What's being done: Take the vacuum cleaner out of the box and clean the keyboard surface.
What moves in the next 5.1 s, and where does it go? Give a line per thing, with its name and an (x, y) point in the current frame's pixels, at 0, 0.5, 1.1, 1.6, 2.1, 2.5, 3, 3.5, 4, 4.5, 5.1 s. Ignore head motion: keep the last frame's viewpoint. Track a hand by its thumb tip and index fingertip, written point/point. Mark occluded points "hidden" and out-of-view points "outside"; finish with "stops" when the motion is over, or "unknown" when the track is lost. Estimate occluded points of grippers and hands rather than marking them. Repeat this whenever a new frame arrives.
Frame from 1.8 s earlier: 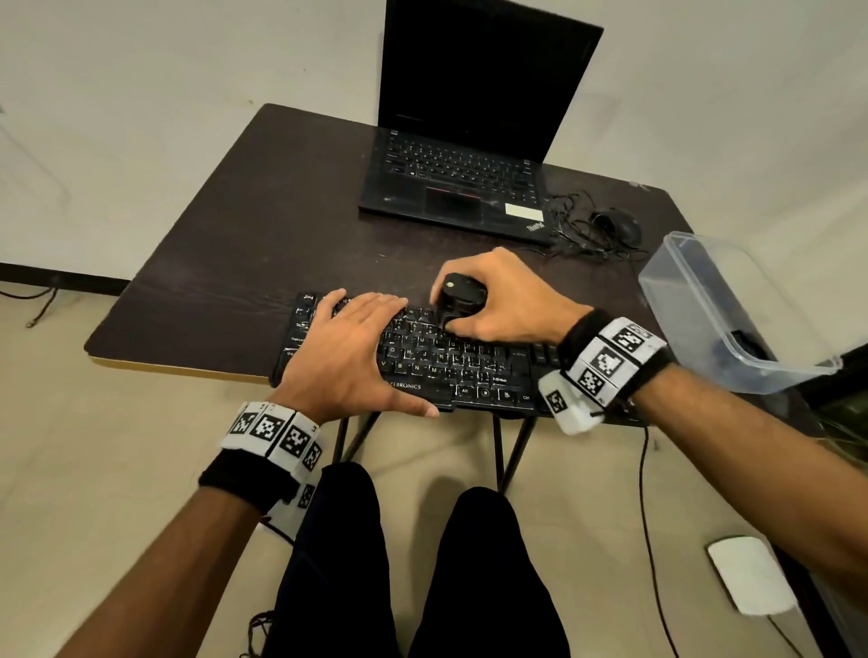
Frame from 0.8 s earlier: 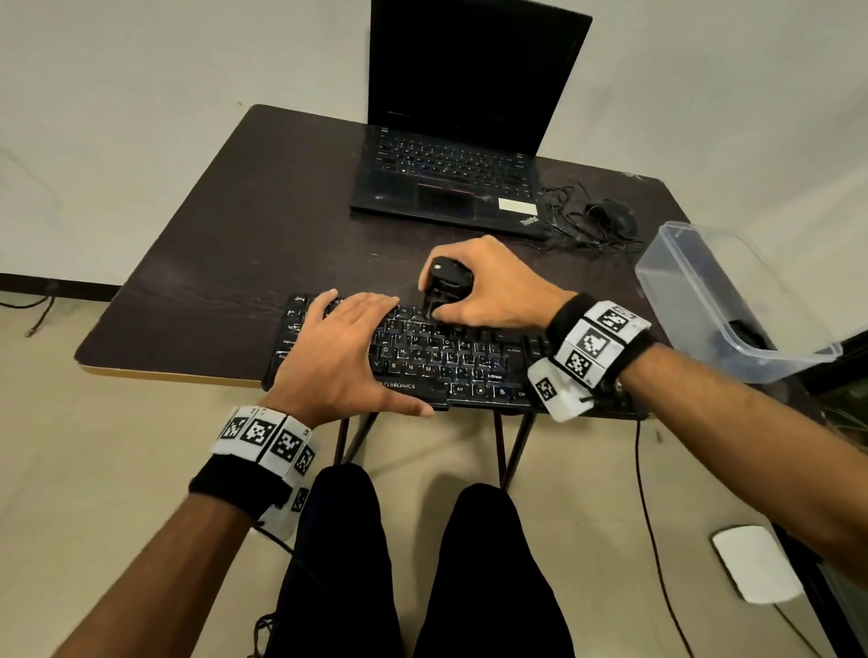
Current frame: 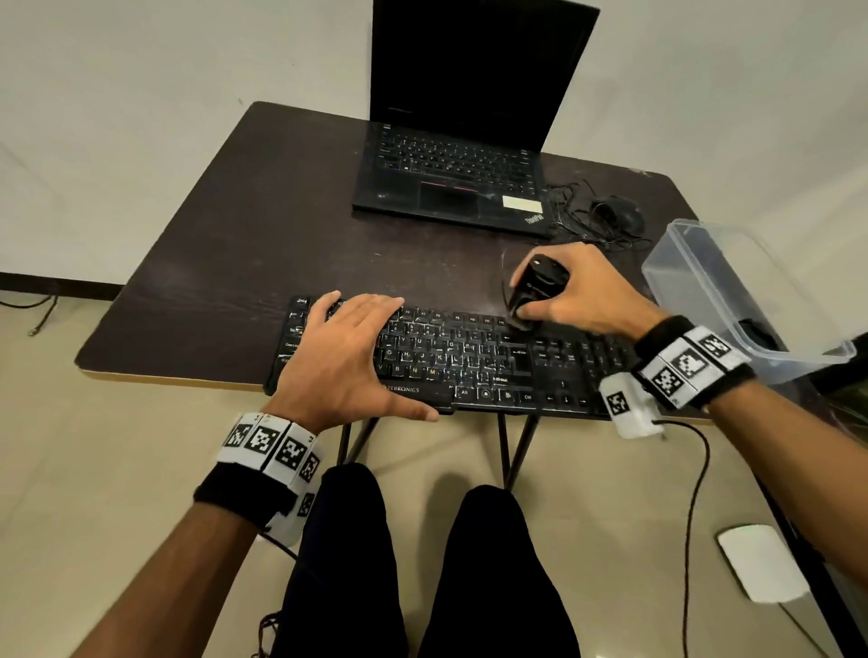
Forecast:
small black handheld vacuum cleaner: (537, 286) (549, 326) (526, 326) (540, 309) (551, 299) (526, 323) (547, 330) (559, 355) (545, 360) (548, 370) (565, 361)
left hand: (435, 417)/(397, 305) (435, 417)/(397, 305) (438, 418)/(401, 303) (439, 416)/(401, 322) (437, 418)/(399, 325) (436, 416)/(398, 327) (436, 411)/(375, 347) (432, 411)/(364, 351) (381, 413)/(364, 369) (381, 411)/(363, 367) (370, 416)/(364, 367)
right hand: (521, 313)/(518, 291) (532, 354)/(529, 328) (511, 354)/(506, 330) (521, 329)/(536, 277) (527, 318)/(538, 264) (509, 346)/(514, 299) (524, 355)/(537, 316) (535, 376)/(550, 341) (520, 376)/(535, 340) (520, 386)/(536, 351) (534, 378)/(555, 343)

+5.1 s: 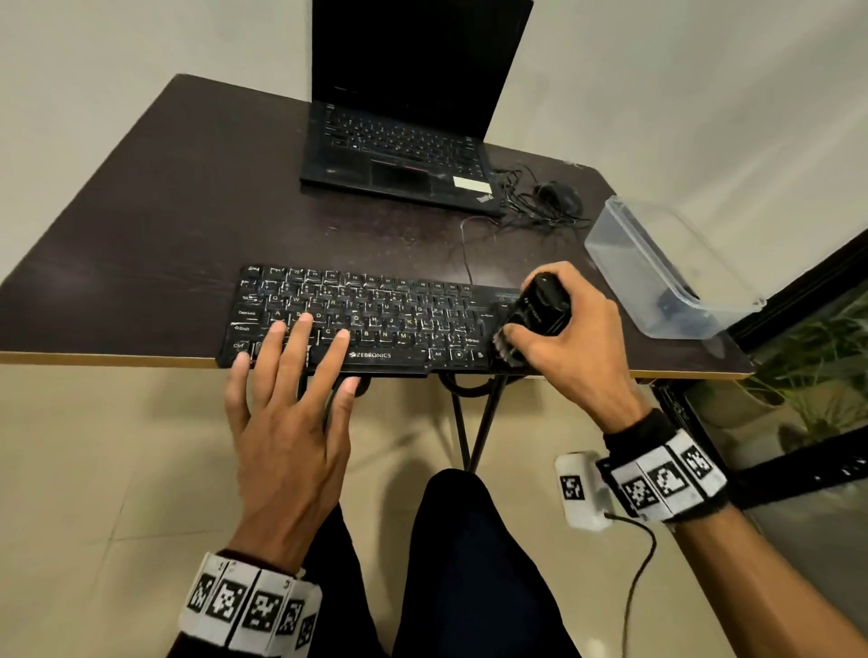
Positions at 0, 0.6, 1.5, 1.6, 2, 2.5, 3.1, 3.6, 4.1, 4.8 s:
small black handheld vacuum cleaner: (537, 312) (516, 297) (486, 330) (501, 312) (479, 340) (465, 338) (473, 330) (460, 331) (447, 329) (445, 342)
right hand: (508, 332)/(527, 295) (489, 316)/(519, 245) (466, 354)/(465, 299) (477, 338)/(483, 284) (460, 363)/(462, 316) (450, 363)/(448, 316) (459, 359)/(450, 316) (439, 356)/(437, 312) (430, 357)/(425, 311) (433, 367)/(422, 323)

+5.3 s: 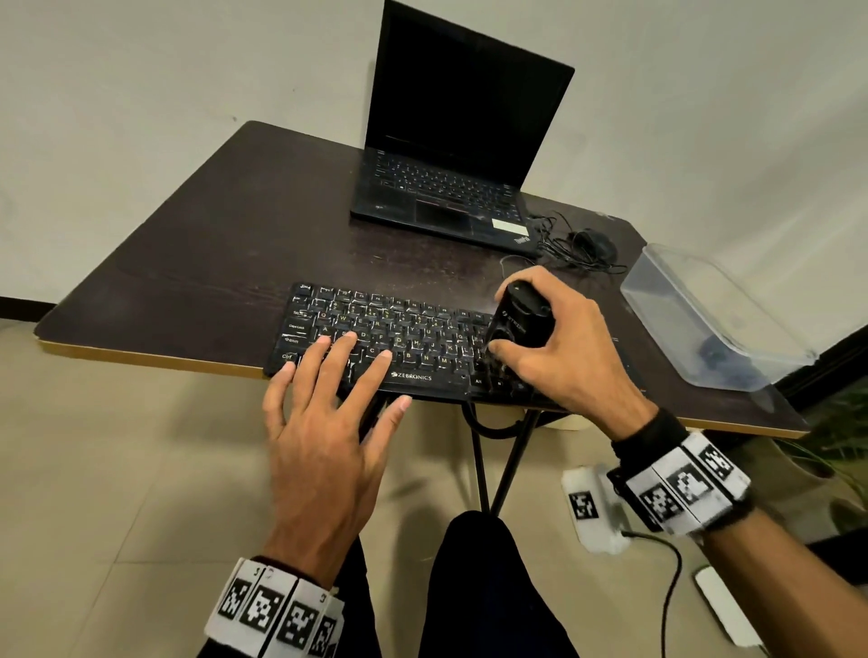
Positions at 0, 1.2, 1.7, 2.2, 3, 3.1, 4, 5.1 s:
small black handheld vacuum cleaner: (519, 320) (540, 327) (548, 312) (541, 316) (542, 334) (548, 337) (528, 318) (510, 304)
right hand: (493, 350)/(502, 304) (516, 352)/(526, 308) (523, 333)/(535, 291) (517, 337)/(526, 296) (523, 356)/(529, 311) (532, 360)/(536, 326) (529, 342)/(522, 315) (514, 326)/(503, 306)

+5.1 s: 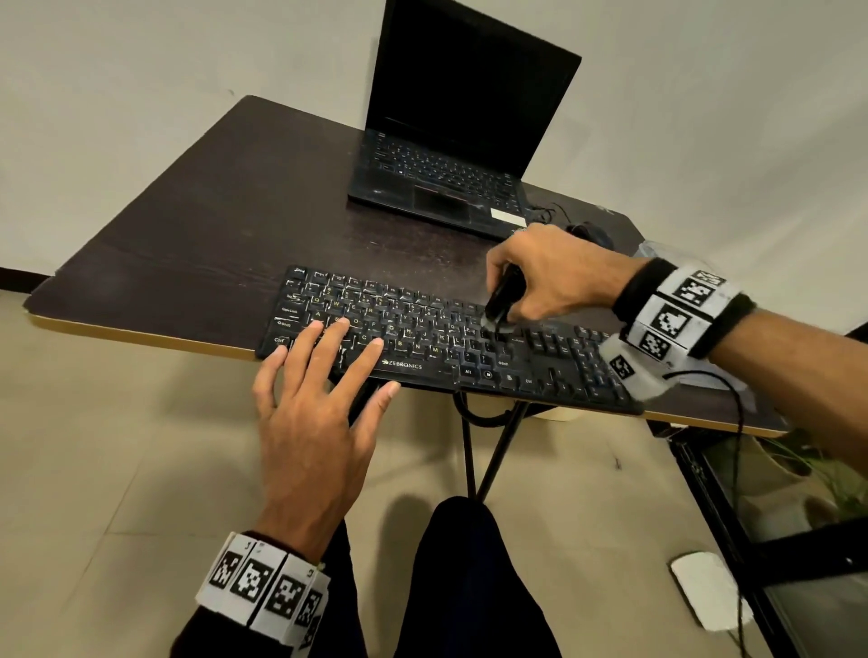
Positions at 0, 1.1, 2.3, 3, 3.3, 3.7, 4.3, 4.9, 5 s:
small black handheld vacuum cleaner: (503, 296) (498, 297) (491, 285) (465, 308) (470, 304) (471, 284) (466, 276) (477, 294) (466, 327)
right hand: (506, 317)/(496, 297) (501, 321)/(489, 299) (492, 312)/(483, 289) (469, 327)/(454, 306) (471, 329)/(459, 304) (473, 314)/(463, 289) (468, 301)/(458, 279) (478, 324)/(468, 300) (473, 348)/(455, 327)

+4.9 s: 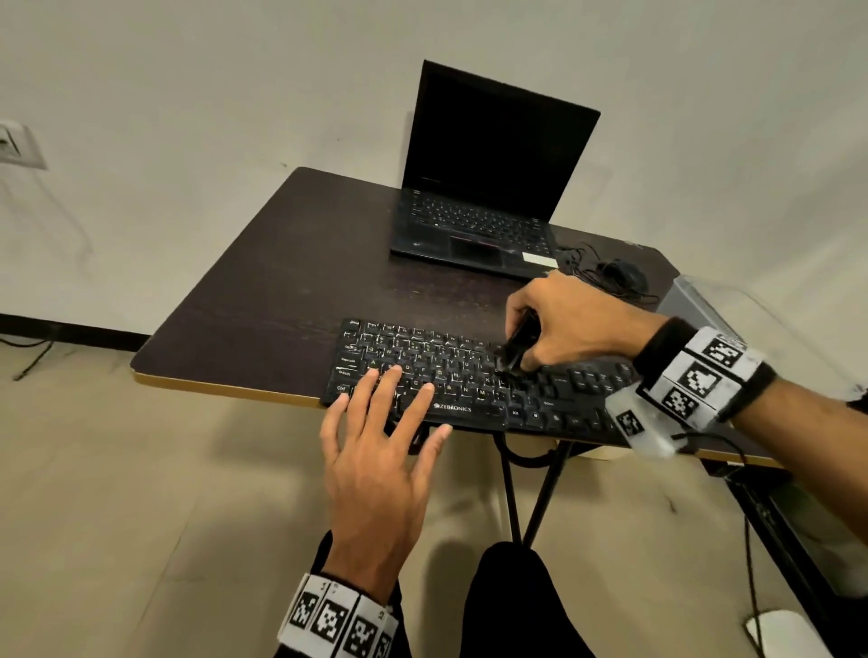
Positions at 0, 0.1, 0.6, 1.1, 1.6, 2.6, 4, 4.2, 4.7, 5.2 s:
small black handheld vacuum cleaner: (519, 339) (511, 371) (534, 344) (528, 346) (537, 362) (517, 344) (531, 345) (533, 342) (529, 364) (508, 373)
right hand: (522, 367)/(511, 345) (519, 391)/(501, 371) (540, 367)/(528, 347) (535, 371)/(524, 349) (542, 385)/(525, 361) (506, 363)/(508, 339) (515, 370)/(520, 342) (517, 366)/(526, 346) (514, 387)/(519, 374) (500, 392)/(502, 378)

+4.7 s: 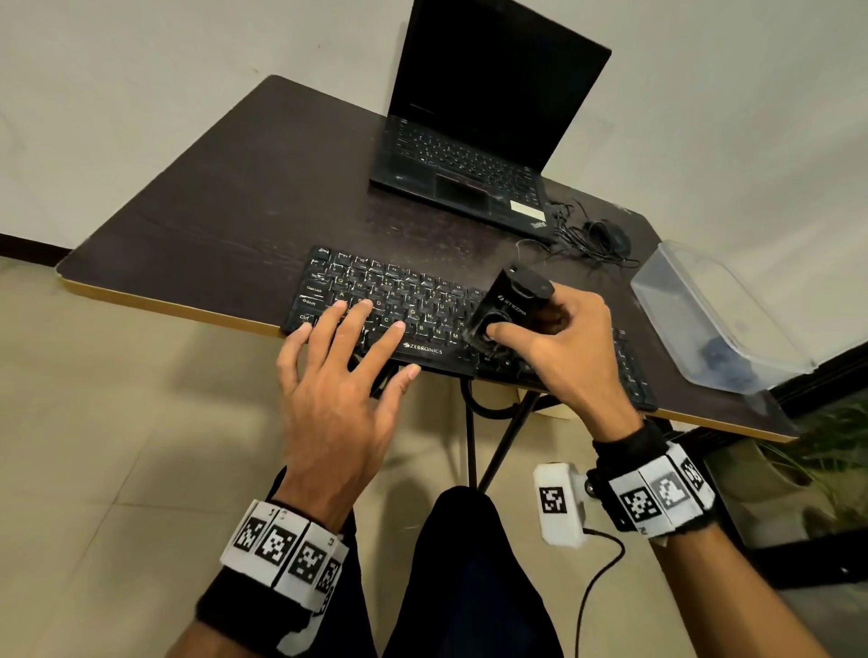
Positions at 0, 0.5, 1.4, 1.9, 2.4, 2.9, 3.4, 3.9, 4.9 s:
small black handheld vacuum cleaner: (507, 307) (484, 315) (506, 320) (492, 316) (475, 307) (473, 317) (453, 318) (440, 316) (501, 284)
left hand: (407, 364)/(392, 325) (407, 362)/(392, 325) (408, 364)/(393, 326) (407, 364)/(392, 325) (407, 361)/(374, 317) stops
right hand: (489, 330)/(496, 316) (474, 335)/(478, 319) (487, 340)/(494, 320) (476, 333)/(485, 312) (457, 326)/(463, 308) (461, 341)/(460, 310) (445, 339)/(446, 308) (431, 339)/(432, 309) (481, 305)/(491, 284)

